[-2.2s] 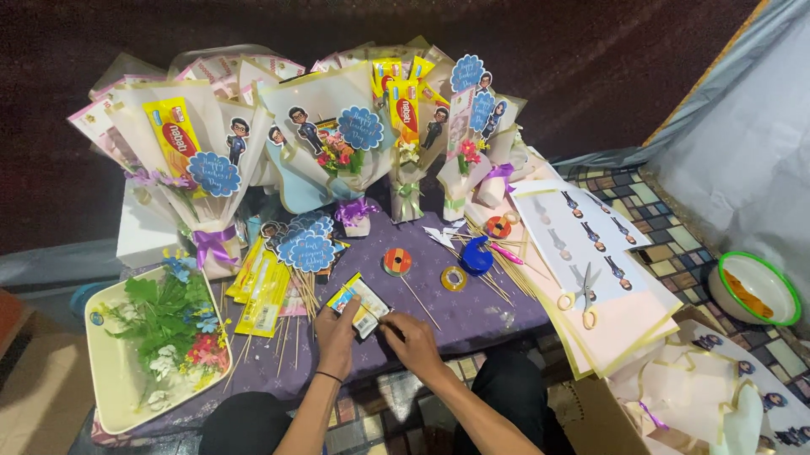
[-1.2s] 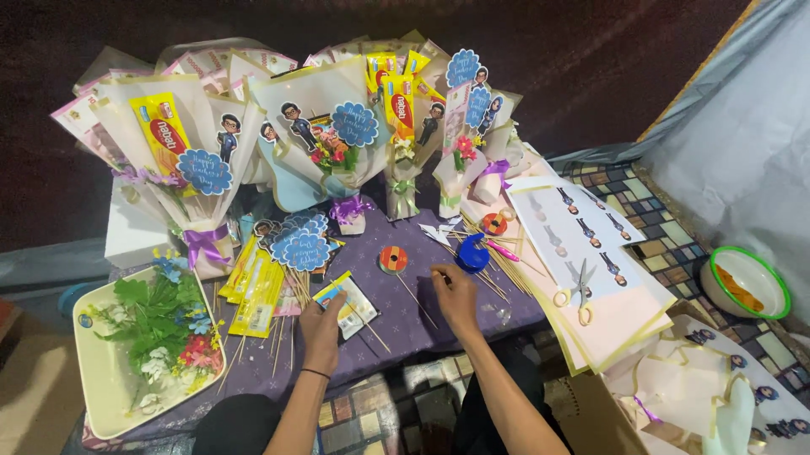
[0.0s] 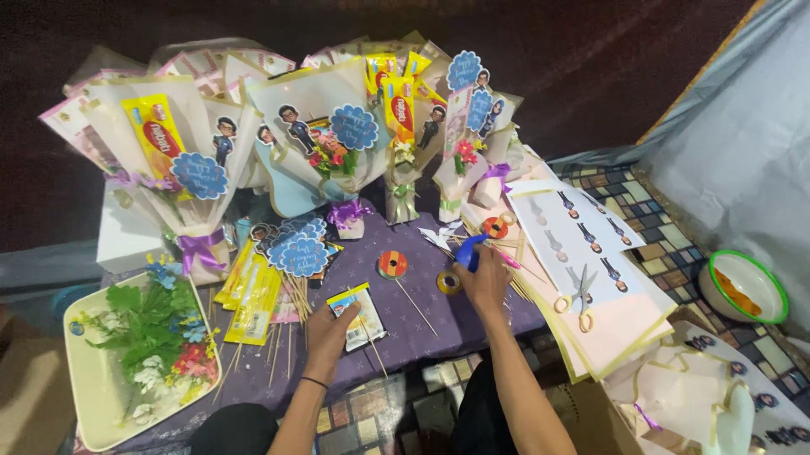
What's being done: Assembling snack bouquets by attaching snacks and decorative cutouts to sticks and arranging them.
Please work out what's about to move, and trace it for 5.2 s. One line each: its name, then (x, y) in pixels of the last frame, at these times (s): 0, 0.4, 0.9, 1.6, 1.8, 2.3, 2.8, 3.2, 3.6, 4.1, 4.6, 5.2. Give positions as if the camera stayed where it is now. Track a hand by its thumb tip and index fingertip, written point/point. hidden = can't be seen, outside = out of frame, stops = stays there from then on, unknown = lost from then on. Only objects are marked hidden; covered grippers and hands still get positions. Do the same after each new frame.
small yellow and blue snack packet: (357, 316) (348, 320) (349, 321) (366, 322) (370, 316) (365, 315) (364, 317) (365, 318) (364, 320) (367, 326) (372, 327) (381, 331)
wooden skewer: (368, 336) (361, 344) (361, 347) (378, 347) (381, 339) (376, 337) (376, 340) (376, 336) (374, 341) (374, 347) (375, 344) (382, 348)
blue tape dispenser: (470, 252) (385, 315) (383, 323) (395, 323) hidden hidden hidden hidden (401, 329) (398, 328) hidden hidden
left hand: (354, 309)/(354, 307) (344, 310)/(345, 304) (346, 306)/(339, 308) (366, 307)/(359, 309) (363, 304)/(358, 306) (363, 302)/(355, 306) (365, 304)/(358, 306) (364, 305)/(357, 308) (365, 307)/(359, 309) (371, 311)/(366, 311) (380, 313)/(374, 310) (390, 328)/(389, 324)
right hand: (454, 270)/(475, 250) (380, 327)/(388, 313) (411, 333)/(396, 321) (399, 324)/(397, 320) (401, 330)/(395, 329) (396, 354)/(394, 338) (392, 351)/(397, 353) (392, 348)/(399, 345) (408, 342)/(407, 330) (397, 329)/(394, 327) (411, 300)/(409, 278) (396, 309)/(388, 289)

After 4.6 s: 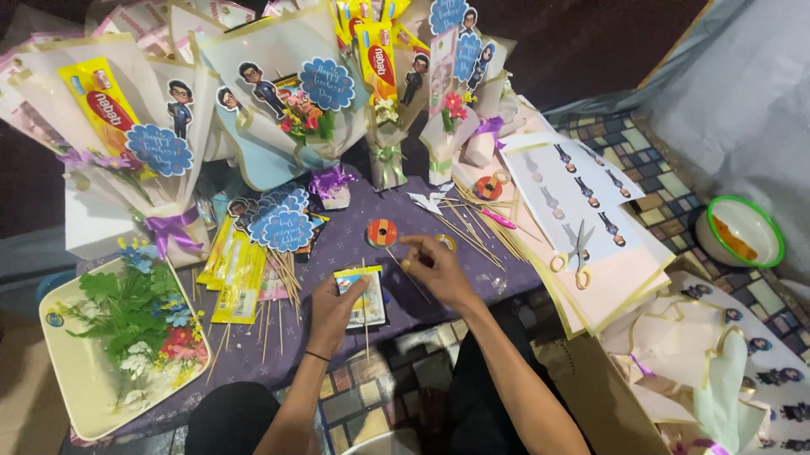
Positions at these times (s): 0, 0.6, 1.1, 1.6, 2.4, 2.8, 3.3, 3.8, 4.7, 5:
left hand: (370, 282)/(364, 279) (381, 297)/(379, 293) (380, 298)/(377, 297) (378, 295)/(375, 292) stops
right hand: (402, 267)/(399, 243) (386, 277)/(376, 256) (387, 281)/(376, 260) (384, 279)/(377, 259) (384, 276)/(383, 271) (386, 277)/(386, 273) (385, 277)/(382, 260) (387, 278)/(387, 273) (387, 282)/(385, 277) (384, 283)/(382, 277)

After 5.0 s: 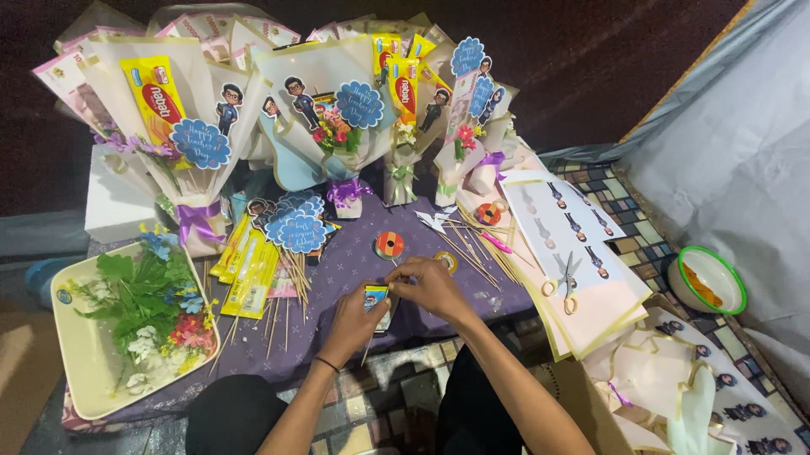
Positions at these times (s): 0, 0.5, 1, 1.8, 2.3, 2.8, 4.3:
right hand: (393, 292)/(391, 286) (394, 294)/(396, 289) (391, 291)/(395, 287) (389, 288)/(383, 269) (380, 290)/(378, 271) (382, 285)/(380, 275) (384, 286)/(386, 284)

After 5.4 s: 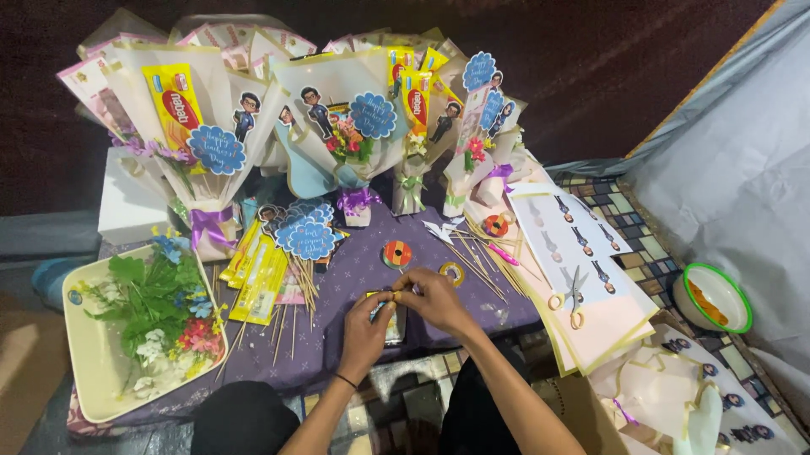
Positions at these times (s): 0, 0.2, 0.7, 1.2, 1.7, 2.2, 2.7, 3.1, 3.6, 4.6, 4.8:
wooden skewer: hidden hidden hidden (393, 332) (393, 333) (390, 333) (379, 340) stops
left hand: (391, 308)/(393, 300) (391, 307)/(393, 301) (387, 304)/(398, 302) (382, 309)/(379, 275) (387, 308)/(374, 273) (402, 314)/(397, 298) (397, 313)/(396, 310) (401, 315)/(399, 314) stops
right hand: (397, 300)/(397, 292) (399, 300)/(395, 296) (398, 299)/(401, 296) (403, 302)/(407, 301) (404, 304)/(405, 301) (405, 296)/(406, 293) (403, 299)/(405, 297) (402, 304)/(405, 301) (411, 308)/(406, 301) stops

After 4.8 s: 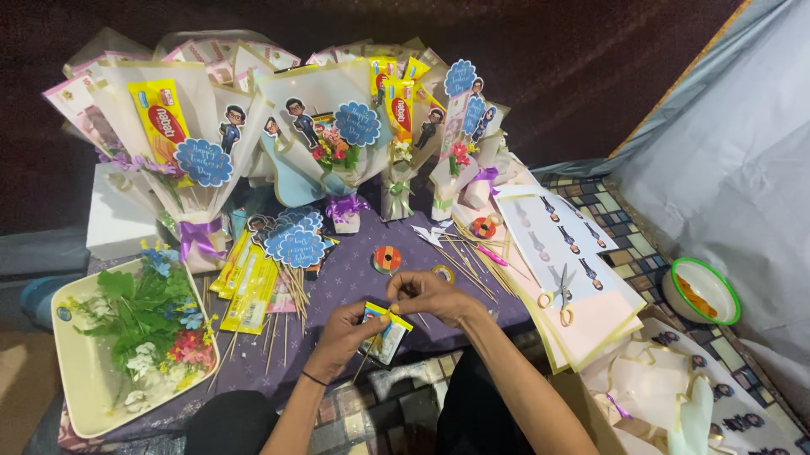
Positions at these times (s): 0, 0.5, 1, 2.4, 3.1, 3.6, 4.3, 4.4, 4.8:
small yellow and blue snack packet: (383, 334) (381, 326) (375, 321) (350, 301) (347, 296) (354, 291) (333, 288) (331, 288) (347, 295)
wooden skewer: (370, 349) (368, 344) (364, 341) (355, 314) (351, 308) (360, 306) (347, 310) (346, 310) (361, 318)
left hand: (384, 323)/(388, 322) (382, 317)/(383, 318) (383, 308)/(379, 310) (346, 291)/(342, 276) (335, 289)/(338, 284) (354, 298)/(354, 291) (338, 294)/(335, 289) (336, 291)/(332, 286) (347, 294)/(343, 292)
right hand: (394, 311)/(391, 300) (394, 306)/(388, 307) (384, 305)/(384, 306) (373, 342)/(367, 329) (367, 340)/(364, 347) (371, 334)/(365, 320) (404, 314)/(402, 303) (390, 331)/(391, 315) (394, 335)/(387, 326)

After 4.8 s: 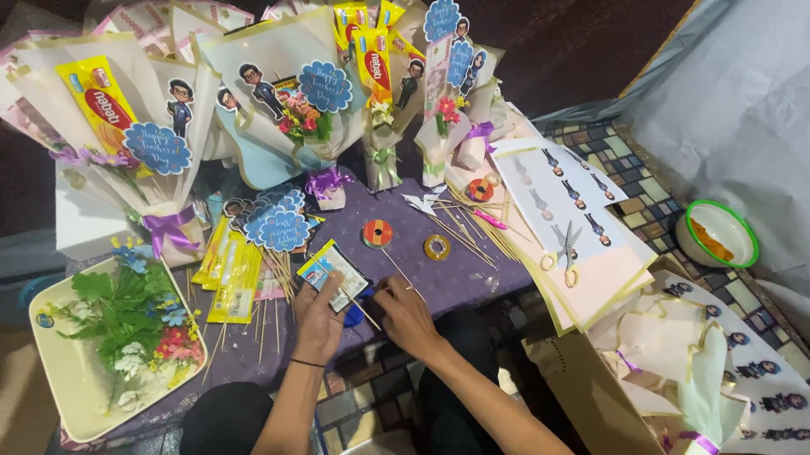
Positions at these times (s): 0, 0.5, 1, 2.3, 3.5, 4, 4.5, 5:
small yellow and blue snack packet: (334, 276) (339, 277) (338, 277) (347, 286) (337, 272) (355, 290) (359, 341) (376, 362)
wooden skewer: (351, 298) (357, 299) (358, 300) (355, 308) hidden (333, 266) (333, 317) (348, 377)
left hand: (334, 274)/(330, 272) (337, 275)/(331, 273) (339, 279)/(332, 274) (350, 287)/(344, 278) (342, 287)/(326, 264) (301, 288)/(308, 267) (321, 286)/(350, 288) (364, 361)/(398, 339)
right hand: (388, 312)/(378, 304) (385, 310)/(380, 309) (386, 325)/(383, 314) (392, 281)/(385, 268) (333, 293)/(339, 284) (362, 280)/(351, 276) (382, 321)/(363, 328) (378, 334)/(370, 331)

